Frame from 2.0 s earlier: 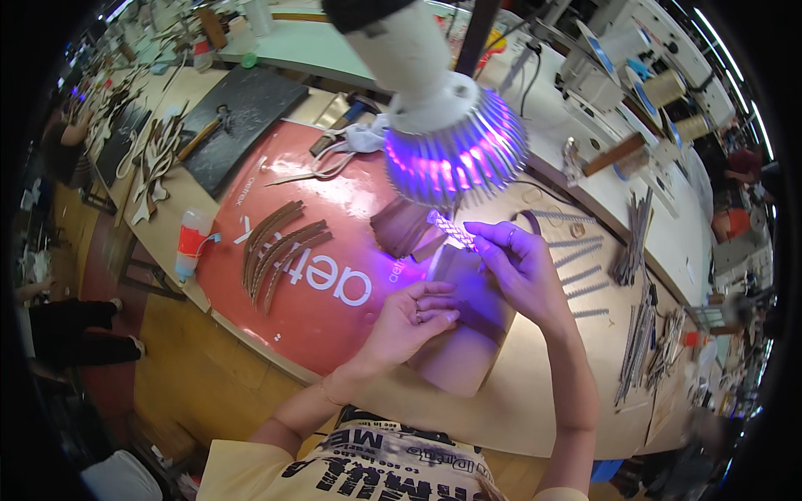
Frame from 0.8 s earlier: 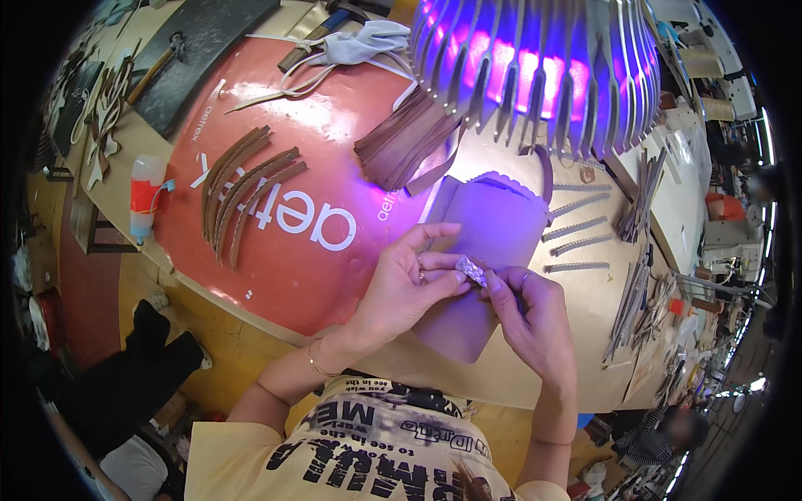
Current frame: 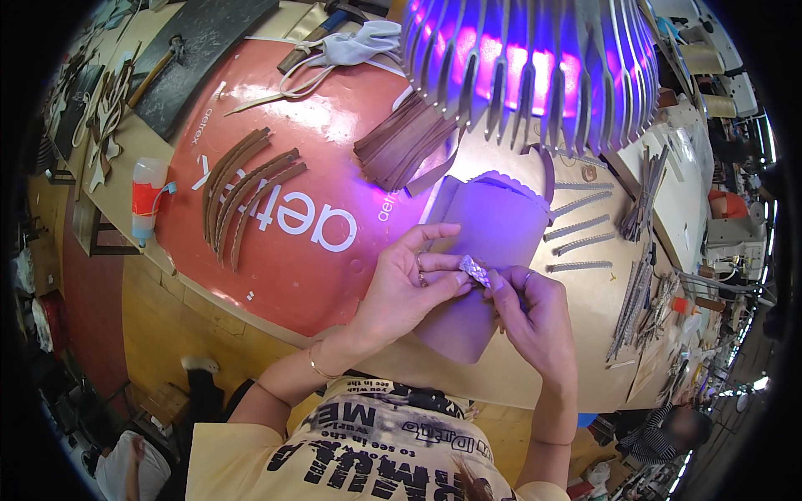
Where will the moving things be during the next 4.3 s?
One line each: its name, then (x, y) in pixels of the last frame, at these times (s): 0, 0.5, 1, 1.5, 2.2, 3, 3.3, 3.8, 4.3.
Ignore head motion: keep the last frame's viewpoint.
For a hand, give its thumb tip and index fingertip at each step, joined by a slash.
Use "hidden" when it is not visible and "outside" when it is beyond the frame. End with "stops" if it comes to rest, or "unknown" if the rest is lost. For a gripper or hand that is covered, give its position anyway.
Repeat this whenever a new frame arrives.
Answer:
silver braided strip: (482, 277) (485, 274) (487, 272) (487, 275) (491, 278) (488, 289) (483, 290) (479, 291) (485, 295)
brown leather strip: (486, 269) (490, 270) (484, 264) (484, 266) (495, 273) (491, 282) (487, 282) stops
left hand: (460, 276)/(457, 229) (462, 257)/(454, 221) (460, 250)/(442, 236) (463, 250)/(430, 246) (476, 305)/(483, 261) (457, 305)/(468, 256) (449, 299)/(463, 255) (441, 294)/(455, 250) (460, 350)/(477, 295)
right hand: (493, 277)/(491, 293) (489, 274)/(492, 290) (496, 277)/(504, 295) (499, 279)/(508, 300) (493, 279)/(503, 292) (496, 294)/(497, 310) (492, 300)/(491, 315) (496, 296)/(486, 309) (501, 299)/(497, 317)

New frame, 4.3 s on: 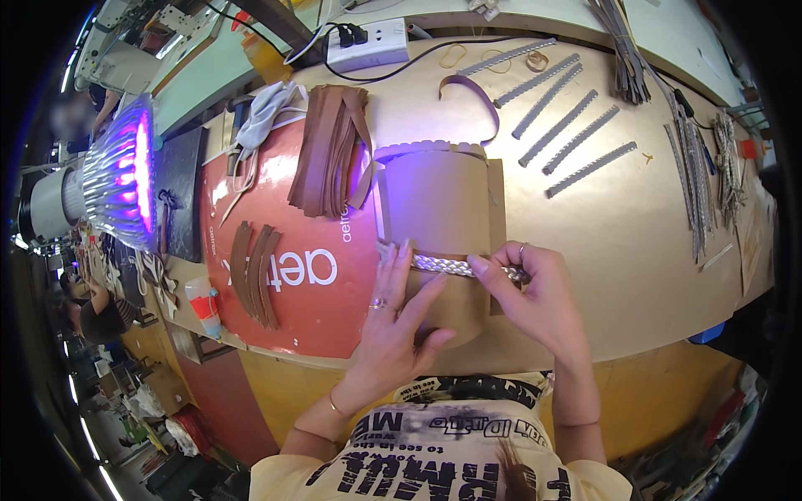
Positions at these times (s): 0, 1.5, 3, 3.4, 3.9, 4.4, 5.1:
silver braided strip: (456, 267) (443, 252) (460, 255) (458, 258) (452, 262) (452, 264) (463, 251)
brown leather strip: (447, 258) (433, 245) (451, 247) (452, 249) (447, 253) (448, 255) (458, 244)
left hand: (457, 332)/(440, 272) (440, 321)/(406, 255) (461, 343)/(416, 250) (453, 341)/(417, 253) (448, 340)/(407, 256) (449, 341)/(405, 257) (447, 329)/(415, 254)
right hand: (474, 264)/(489, 282) (456, 242)/(479, 257) (476, 247)/(493, 261) (496, 252)/(496, 263) (485, 255)/(486, 266) (492, 252)/(491, 261) (563, 265)/(584, 244)

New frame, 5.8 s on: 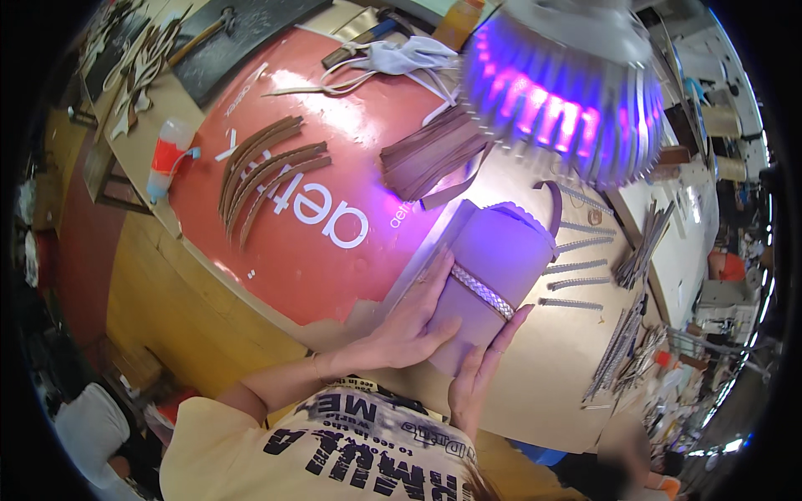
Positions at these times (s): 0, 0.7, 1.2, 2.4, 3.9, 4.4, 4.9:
silver braided strip: (482, 292) (507, 297) (503, 295) (509, 299) (275, 166) (263, 174) (263, 174)
brown leather strip: (485, 287) (509, 292) (503, 288) (512, 294) (278, 169) (266, 177) (266, 177)
left hand: (463, 323)/(443, 251) (458, 277)/(472, 255) (456, 319)/(473, 246) (487, 294)/(510, 265) (273, 182)/(261, 173) (479, 138)/(467, 128) (538, 247)/(535, 217)
right hand: (477, 343)/(522, 307) (547, 351)/(543, 316) (514, 340)/(549, 312) (520, 307)/(524, 283) (557, 309)/(565, 305) (546, 309)/(557, 305) (549, 309)/(585, 270)

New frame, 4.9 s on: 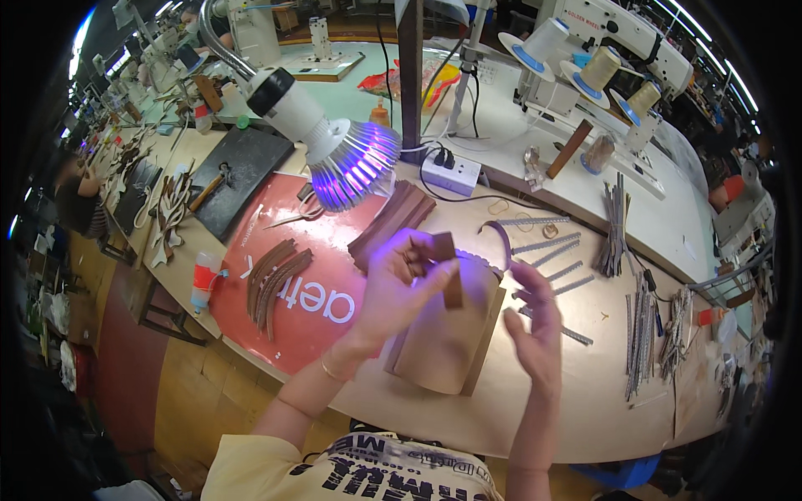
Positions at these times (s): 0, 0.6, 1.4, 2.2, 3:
silver braided strip: (560, 328) (560, 328) (552, 327) (454, 247) (452, 309)
brown leather strip: (449, 269) (467, 318) (455, 317) (452, 312) (447, 315)
left hand: (449, 265)/(441, 246) (456, 310)/(446, 282) (425, 299)/(417, 290) (430, 313)/(428, 292) (431, 310)/(431, 288)
right hand: (499, 314)/(522, 271) (496, 330)/(493, 344) (542, 327)/(551, 315) (461, 252)/(461, 261) (455, 305)/(460, 312)

